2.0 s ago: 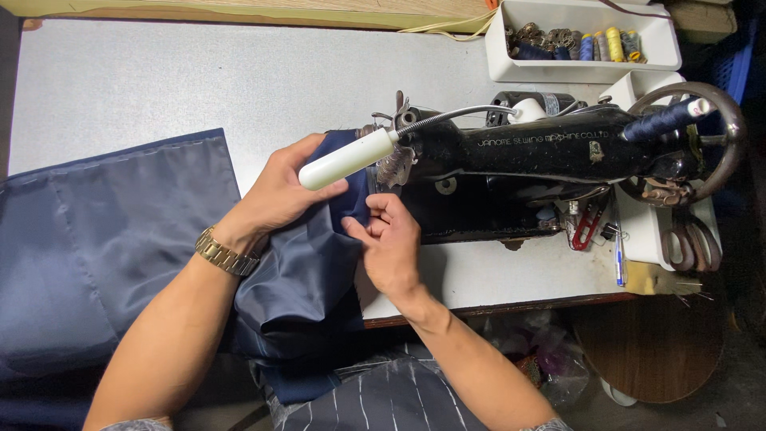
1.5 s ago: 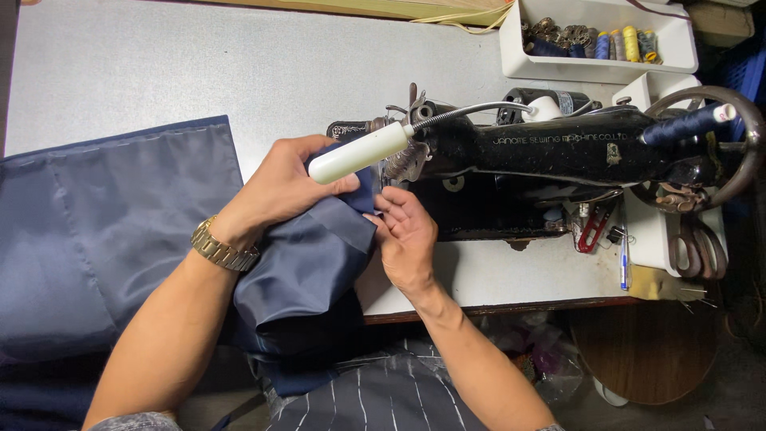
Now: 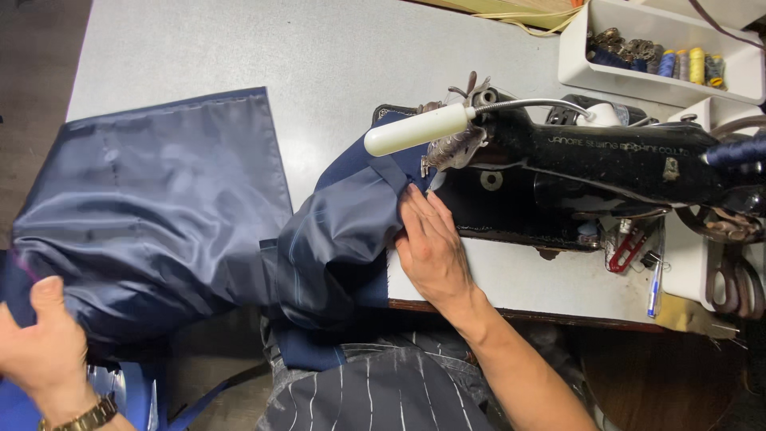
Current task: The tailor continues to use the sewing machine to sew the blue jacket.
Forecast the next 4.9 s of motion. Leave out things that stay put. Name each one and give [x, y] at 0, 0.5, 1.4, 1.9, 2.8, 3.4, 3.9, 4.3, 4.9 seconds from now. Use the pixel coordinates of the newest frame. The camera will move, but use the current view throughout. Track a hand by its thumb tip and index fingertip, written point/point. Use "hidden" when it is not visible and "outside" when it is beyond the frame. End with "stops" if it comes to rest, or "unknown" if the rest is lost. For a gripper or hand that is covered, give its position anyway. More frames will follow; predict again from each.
navy blue jacket with satin lining: [215, 239] [297, 154] [300, 184] [293, 201] [293, 194] [305, 180] [304, 178] [306, 173] [299, 160]
left hand: [47, 284]/[21, 289] [229, 2]/outside [394, 219]/[402, 202] [407, 225]/[416, 205] [423, 215]/[436, 194] [423, 210]/[430, 201] [420, 209]/[407, 216] [415, 197]/[421, 186] [407, 206]/[421, 184]
right hand: [411, 238]/[401, 206] [405, 241]/[410, 215] [456, 131]/[453, 131] [446, 136]/[450, 118] [448, 151]/[433, 138] [446, 202]/[438, 196] [435, 210]/[423, 193] [441, 202]/[438, 198] [447, 159]/[450, 129]

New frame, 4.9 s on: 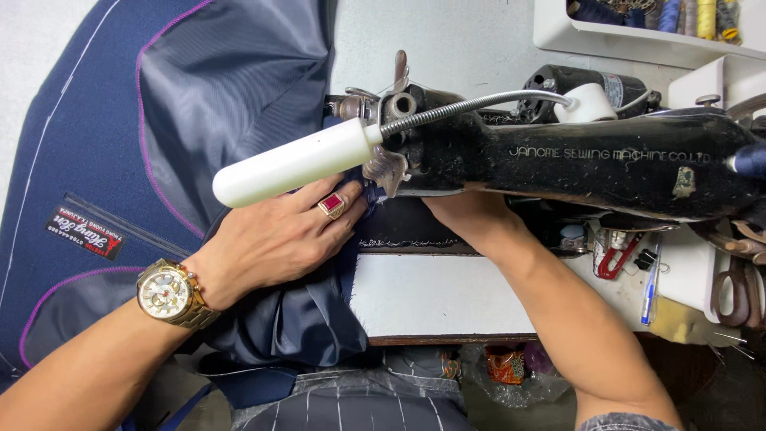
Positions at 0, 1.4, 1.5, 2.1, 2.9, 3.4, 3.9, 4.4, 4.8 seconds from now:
navy blue jacket with satin lining: [186, 192] [198, 163] [200, 162] [198, 161] [207, 160] [203, 165] stops
left hand: [349, 234]/[364, 204] [323, 192]/[352, 202] [306, 164]/[328, 194] [324, 191]/[350, 203] [311, 144]/[315, 178] [318, 165]/[353, 194] [324, 153]/[339, 179] [328, 165]/[342, 201] [329, 161]/[353, 190]
right hand: [401, 162]/[401, 123] [380, 227]/[394, 228] [380, 230]/[390, 225] [380, 231]/[368, 213] [371, 236]/[382, 222] [371, 233]/[370, 209] [367, 227]/[379, 211] [370, 231]/[382, 218] [372, 234]/[384, 217]

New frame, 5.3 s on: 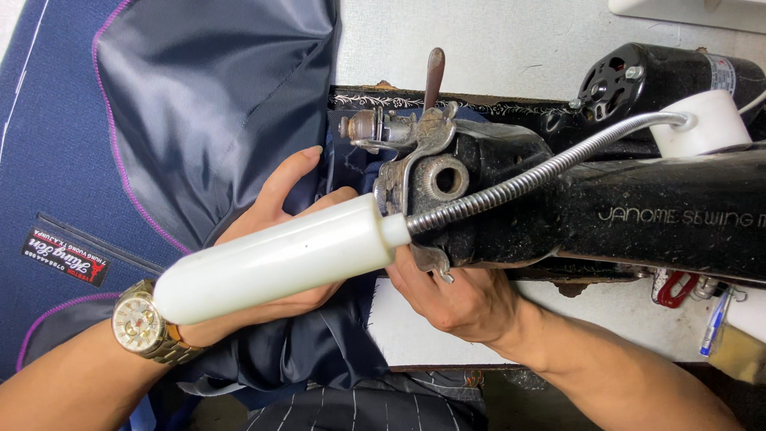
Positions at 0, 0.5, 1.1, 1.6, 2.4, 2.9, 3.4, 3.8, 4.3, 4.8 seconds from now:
left hand: [318, 157]/[315, 215] [310, 200]/[344, 184] [341, 266]/[331, 173] [313, 152]/[298, 217] [306, 191]/[330, 178] [314, 145]/[310, 200] [334, 248]/[327, 207] [341, 286]/[344, 211] [336, 257]/[354, 231] [341, 250]/[370, 196]
right hand: [381, 265]/[394, 246] [387, 265]/[389, 248] [378, 274]/[400, 259] [369, 265]/[395, 246] [370, 263]/[390, 237] [370, 264]/[393, 242] [373, 265]/[388, 240] [368, 259]/[389, 246] [381, 254]/[383, 237] [380, 252]/[371, 225]

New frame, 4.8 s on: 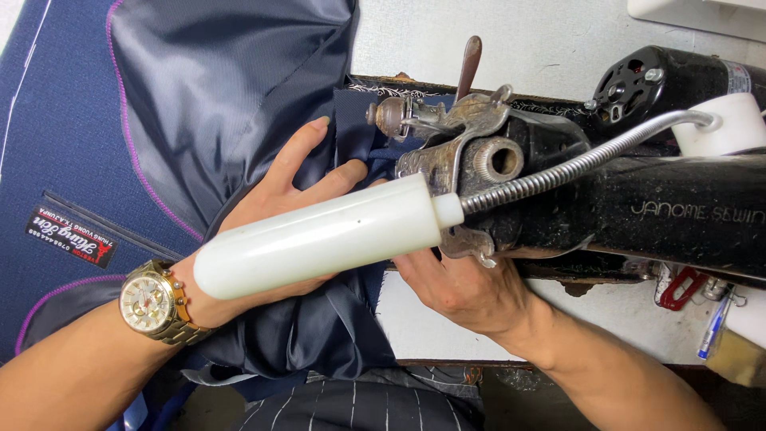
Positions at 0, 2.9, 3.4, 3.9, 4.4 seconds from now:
navy blue jacket with satin lining: [182, 186] [170, 223] [176, 211] [175, 221] [158, 246]
left hand: [359, 243]/[389, 190] [361, 238]/[393, 216] [362, 219]/[329, 232] [377, 179]/[333, 190] [390, 257]/[388, 244]
right hand: [397, 247]/[388, 219] [467, 61]/[418, 116] [400, 332]/[386, 318] [370, 338]/[360, 330] [386, 427]/outside

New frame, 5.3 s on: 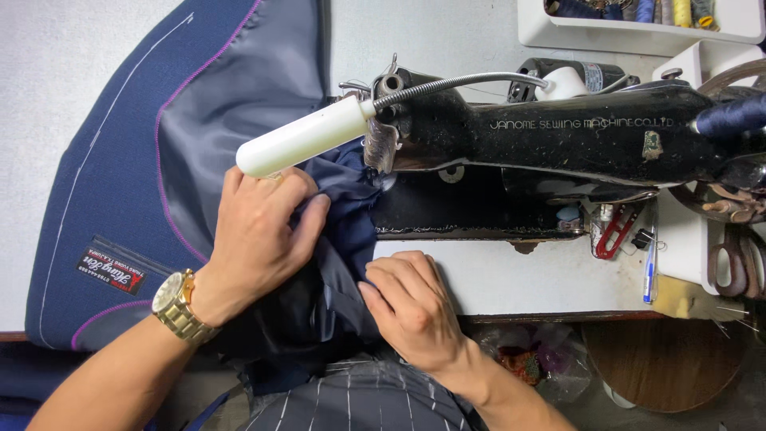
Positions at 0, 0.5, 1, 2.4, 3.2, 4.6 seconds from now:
navy blue jacket with satin lining: [197, 204] [200, 205] [191, 208] [198, 211] [218, 190] [218, 175]
left hand: [323, 204]/[305, 211] [320, 203]/[338, 204] [306, 214]/[304, 215] [337, 214]/[329, 219] [384, 260]/[367, 203] [373, 231]/[350, 210]
right hand: [366, 282]/[371, 280] [350, 261]/[354, 243] [355, 260]/[346, 234] [374, 250]/[369, 246] [385, 248]/[389, 244] [379, 241]/[394, 222]

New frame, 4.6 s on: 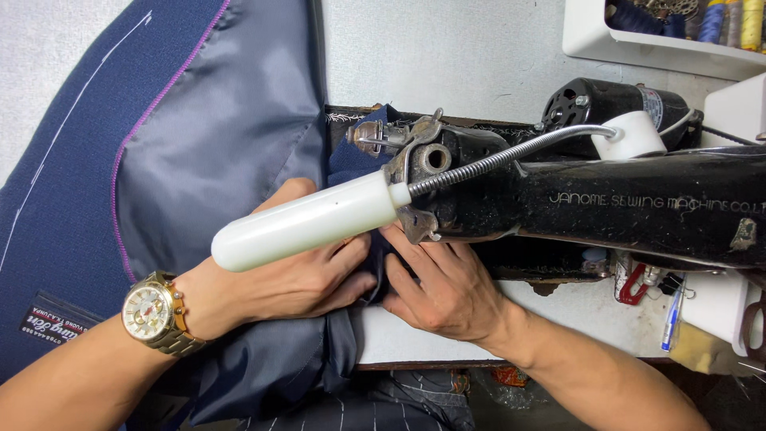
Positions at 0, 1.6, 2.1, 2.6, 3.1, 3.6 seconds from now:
navy blue jacket with satin lining: [186, 210] [187, 208] [178, 228] [178, 229] [177, 228] [169, 219]
left hand: [373, 279]/[347, 252] [368, 264]/[343, 244] [365, 267]/[333, 247] [366, 267]/[366, 224] [364, 263]/[332, 241] [361, 259]/[339, 235]
right hand: [379, 286]/[397, 266] [382, 285]/[393, 270] [389, 263]/[387, 247] [393, 255]/[397, 254] [492, 275]/[476, 266] [679, 284]/[619, 295]

